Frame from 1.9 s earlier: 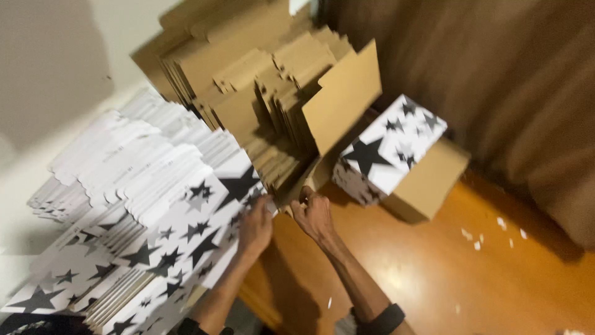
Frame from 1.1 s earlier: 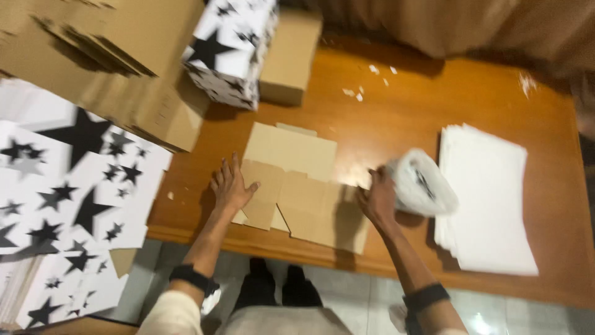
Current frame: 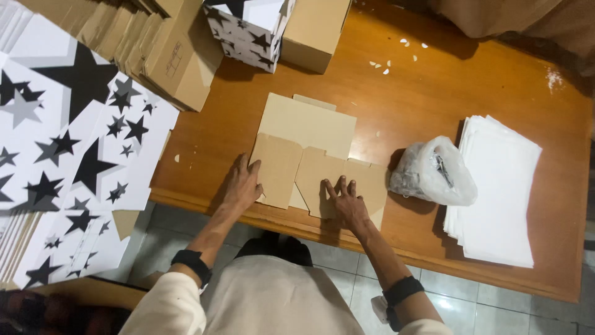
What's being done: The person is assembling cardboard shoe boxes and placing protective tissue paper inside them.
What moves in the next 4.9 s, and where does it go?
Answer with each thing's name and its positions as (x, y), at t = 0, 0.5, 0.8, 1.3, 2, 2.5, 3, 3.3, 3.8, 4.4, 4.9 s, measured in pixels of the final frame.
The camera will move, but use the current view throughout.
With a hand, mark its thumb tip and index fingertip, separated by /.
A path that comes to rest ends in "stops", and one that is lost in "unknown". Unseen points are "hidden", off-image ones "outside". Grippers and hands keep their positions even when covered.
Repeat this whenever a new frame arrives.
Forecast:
brown cardboard shoe box: (311, 160) (310, 152) (326, 157) (338, 154) (335, 167) (334, 165) (331, 170) (330, 168) (334, 167) (333, 174) (326, 163)
left hand: (261, 187)/(256, 159) (268, 164)/(267, 142) (288, 159)/(297, 140) (294, 169)/(307, 161) (291, 185)/(308, 178) (296, 200)/(287, 172) (274, 190)/(272, 156) (279, 193)/(289, 164) (292, 184)/(286, 157) (288, 196)/(289, 143) (269, 140)/(263, 126)
right hand: (337, 221)/(326, 180) (353, 186)/(357, 181) (375, 164)/(375, 168) (391, 141)/(389, 138) (380, 175)/(379, 175) (383, 145)/(389, 146) (387, 175)/(416, 163) (366, 177)/(407, 152) (366, 194)/(396, 155) (381, 190)/(410, 166) (390, 190)/(400, 172)

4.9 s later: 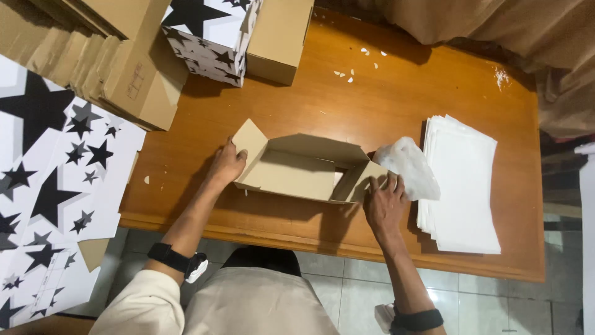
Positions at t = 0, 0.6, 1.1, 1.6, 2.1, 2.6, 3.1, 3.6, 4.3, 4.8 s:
brown cardboard shoe box: (304, 169) (302, 170) (292, 176) (295, 180) (294, 179) (300, 182) (296, 180) (301, 181) (299, 184) (299, 186)
left hand: (245, 151)/(238, 138) (262, 164)/(242, 142) (278, 205)/(299, 178) (285, 216)/(301, 184) (275, 190)/(271, 176) (269, 196)/(268, 179) (271, 196)/(244, 156) (267, 195)/(244, 156) (269, 191)/(263, 157) (264, 184)/(268, 166)
right hand: (367, 190)/(375, 172) (326, 191)/(358, 159) (358, 186)/(374, 172) (331, 200)/(329, 190) (307, 211)/(320, 186) (280, 201)/(287, 180) (312, 186)/(317, 177) (297, 183)/(297, 173) (281, 186)/(278, 170) (277, 199)/(278, 177)

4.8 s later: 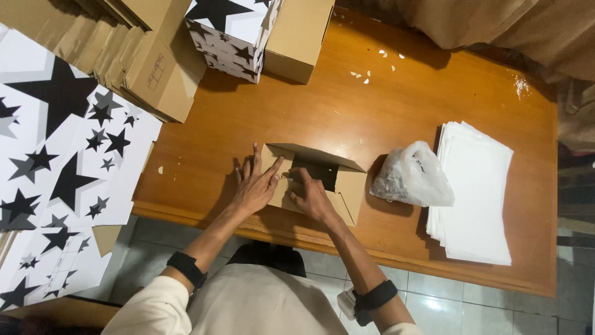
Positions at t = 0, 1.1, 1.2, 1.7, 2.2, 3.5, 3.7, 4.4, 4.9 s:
left hand: (276, 177)/(282, 160) (283, 187)/(290, 165) (286, 187)/(294, 174) (321, 204)/(322, 187) (320, 203)/(321, 194) (287, 196)/(289, 179) (278, 183)/(266, 158) (244, 167)/(248, 174) (253, 199)/(246, 189)
right hand: (289, 193)/(291, 171) (294, 184)/(300, 161) (294, 186)/(298, 161) (354, 198)/(349, 191) (348, 198)/(348, 190) (335, 193)/(342, 184) (346, 187)/(362, 176) (393, 200)/(382, 207) (347, 239)/(358, 219)

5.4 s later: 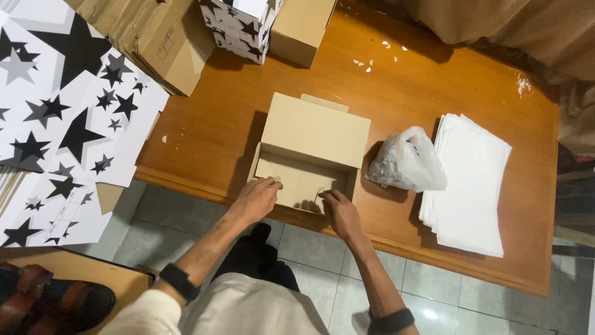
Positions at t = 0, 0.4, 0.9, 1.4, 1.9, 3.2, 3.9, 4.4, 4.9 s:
brown cardboard shoe box: (309, 160) (312, 167) (315, 150) (319, 158) (315, 150) stops
white tissue paper sheet: (470, 186) (470, 186) (470, 186) (470, 186) (470, 186) (447, 185) (456, 198) (461, 292) (344, 304)
left hand: (274, 193)/(279, 186) (276, 191)/(277, 187) (282, 165)/(282, 146) (271, 191)/(260, 158) (275, 184)/(264, 154) (413, 239)/(409, 220) (433, 231)/(413, 205) (422, 245)/(389, 233) (355, 247)/(348, 266)
right hand: (325, 203)/(321, 195) (319, 209)/(317, 200) (325, 186)/(325, 177) (336, 207)/(358, 183) (335, 202)/(350, 181) (463, 239)/(479, 236) (493, 240)/(493, 233) (488, 296)/(482, 284) (402, 274)/(396, 265)

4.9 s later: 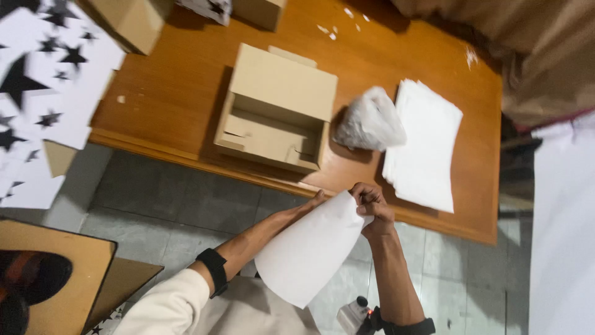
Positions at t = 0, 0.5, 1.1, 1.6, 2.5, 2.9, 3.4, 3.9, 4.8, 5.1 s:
white tissue paper sheet: (311, 247) (298, 179) (273, 120) (279, 115) (272, 140) (282, 126) (286, 127) (285, 125) (277, 126) (274, 129)
small white silica gel packet: hidden hidden hidden hidden hidden hidden hidden (376, 125) (372, 118) (300, 128)
left hand: (322, 199)/(317, 223) (267, 154)/(267, 152) (254, 129)/(240, 108) (253, 126)/(255, 107) (246, 145)/(262, 131) (286, 121)/(290, 112) (287, 128)/(287, 121) (279, 135)/(278, 125) (282, 148)/(282, 137) (275, 142)/(280, 129)
right hand: (365, 211)/(358, 204) (347, 168)/(335, 161) (320, 134)/(316, 141) (301, 144)/(306, 144) (281, 160)/(278, 139) (364, 123)/(360, 110) (375, 136)/(378, 122) (378, 135)/(375, 117) (366, 118)/(369, 114) (301, 139)/(300, 129)

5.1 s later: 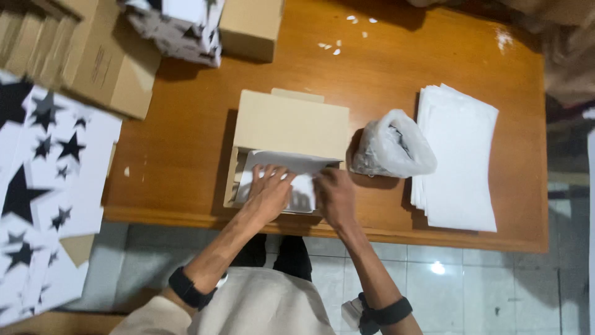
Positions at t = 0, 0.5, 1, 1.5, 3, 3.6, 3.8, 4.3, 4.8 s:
brown cardboard shoe box: (289, 154) (289, 154) (289, 154) (289, 154) (289, 154) (289, 170) (283, 187) (287, 179) (283, 178)
white tissue paper sheet: (286, 183) (271, 184) (266, 183) (272, 181) (282, 187) (280, 193) (280, 193) hidden hidden
small white silica gel packet: (316, 177) (281, 187) hidden hidden hidden hidden hidden hidden hidden
left hand: (290, 189)/(293, 172) (247, 195)/(247, 177) (252, 197)/(252, 185) (257, 214)/(255, 203) (267, 185)/(266, 164) (226, 146)/(212, 128) (212, 162)/(203, 135) (258, 213)/(237, 171) (260, 216)/(244, 179)
right hand: (318, 185)/(316, 175) (314, 194)/(318, 181) (299, 182)/(303, 162) (288, 214)/(296, 206) (308, 186)/(311, 173) (343, 160)/(341, 156) (354, 193)/(346, 172) (309, 216)/(321, 189) (298, 219)/(306, 192)

